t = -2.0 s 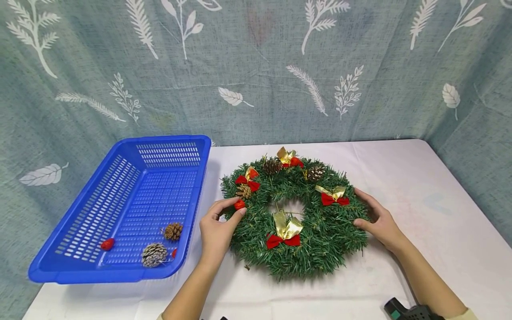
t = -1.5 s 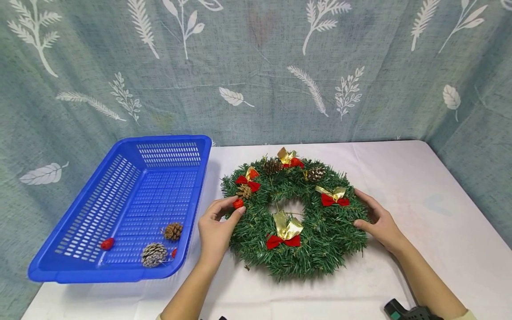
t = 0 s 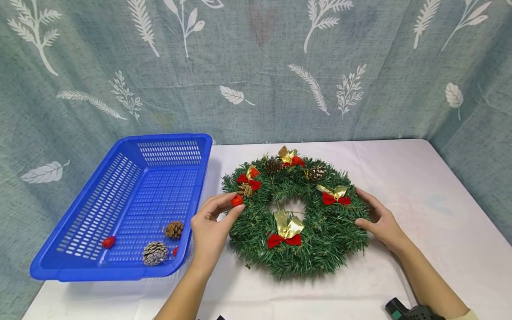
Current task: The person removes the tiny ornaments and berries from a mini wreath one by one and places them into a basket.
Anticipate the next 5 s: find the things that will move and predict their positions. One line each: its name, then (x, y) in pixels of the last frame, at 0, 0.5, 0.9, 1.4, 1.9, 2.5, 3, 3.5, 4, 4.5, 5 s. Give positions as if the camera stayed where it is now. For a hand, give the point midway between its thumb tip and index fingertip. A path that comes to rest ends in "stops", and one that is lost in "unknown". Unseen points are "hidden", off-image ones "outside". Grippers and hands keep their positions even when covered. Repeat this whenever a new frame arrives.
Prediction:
small red berry ornament: (238, 200) (231, 199) (225, 197) (213, 198) (197, 207) (179, 218) (174, 223) (167, 221) (170, 210) (172, 209) (175, 212)
left hand: (230, 200) (224, 198) (218, 198) (206, 198) (191, 206) (172, 217) (166, 221) (161, 220) (165, 211) (166, 210) (170, 212)

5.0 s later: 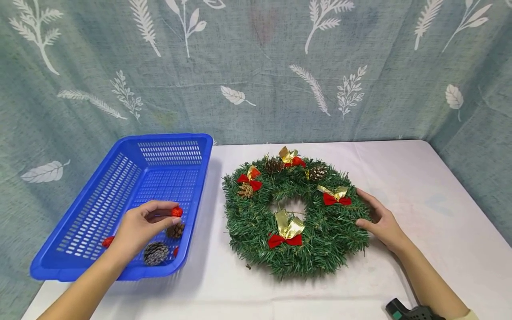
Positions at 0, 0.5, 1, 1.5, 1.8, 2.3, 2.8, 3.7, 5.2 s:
small red berry ornament: (176, 212) (181, 227) hidden hidden hidden hidden hidden hidden hidden
left hand: (171, 212) (171, 212) (165, 206) (176, 196) (185, 189) (203, 186) (221, 185) (233, 177) (240, 190)

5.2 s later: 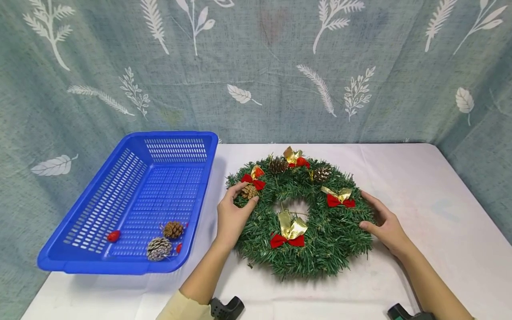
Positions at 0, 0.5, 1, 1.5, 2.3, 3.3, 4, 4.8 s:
golden pine cone ornament: (249, 191) (246, 188) (241, 186) (240, 185) (245, 186) (235, 187) (199, 189) (161, 200)
left hand: (243, 189) (239, 185) (234, 183) (235, 182) (240, 184) (229, 186) (194, 186) (153, 196)

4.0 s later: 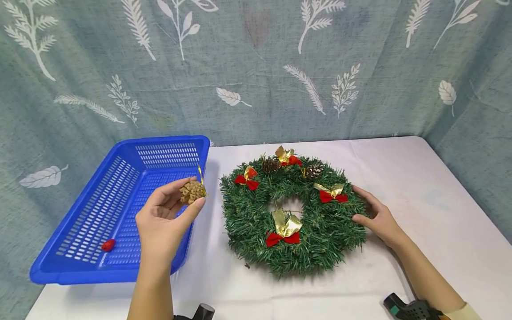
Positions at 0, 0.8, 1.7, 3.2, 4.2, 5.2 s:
golden pine cone ornament: (192, 192) (155, 205) (130, 219) (175, 242) stops
left hand: (187, 189) (147, 202) (124, 217) (127, 223) (142, 202) (176, 185)

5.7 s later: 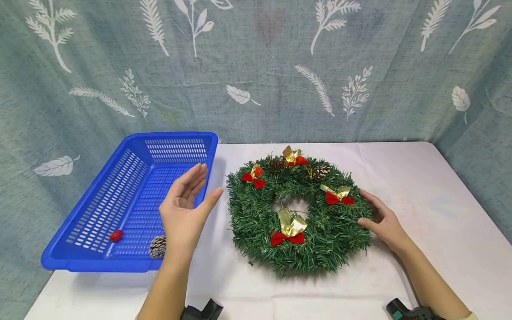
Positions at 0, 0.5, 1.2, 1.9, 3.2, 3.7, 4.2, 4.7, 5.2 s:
left hand: (201, 178) (224, 167) (243, 152) (254, 153) (253, 168) (253, 170) (253, 169) (252, 166) (253, 162)

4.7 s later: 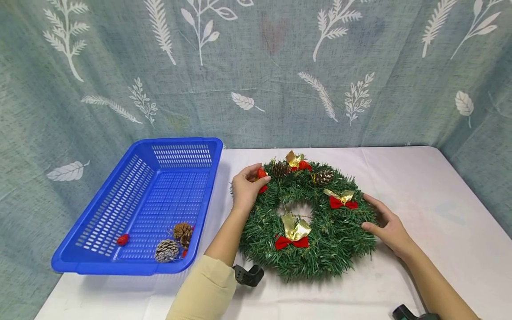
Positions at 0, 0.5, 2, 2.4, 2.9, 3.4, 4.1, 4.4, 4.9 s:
small red berry ornament: (262, 173) (260, 169) (271, 171) (262, 180) (231, 186) (207, 192) (189, 197) stops
left hand: (256, 170) (256, 166) (268, 170) (257, 179) (228, 185) (204, 190) (184, 193) (184, 195) (185, 198)

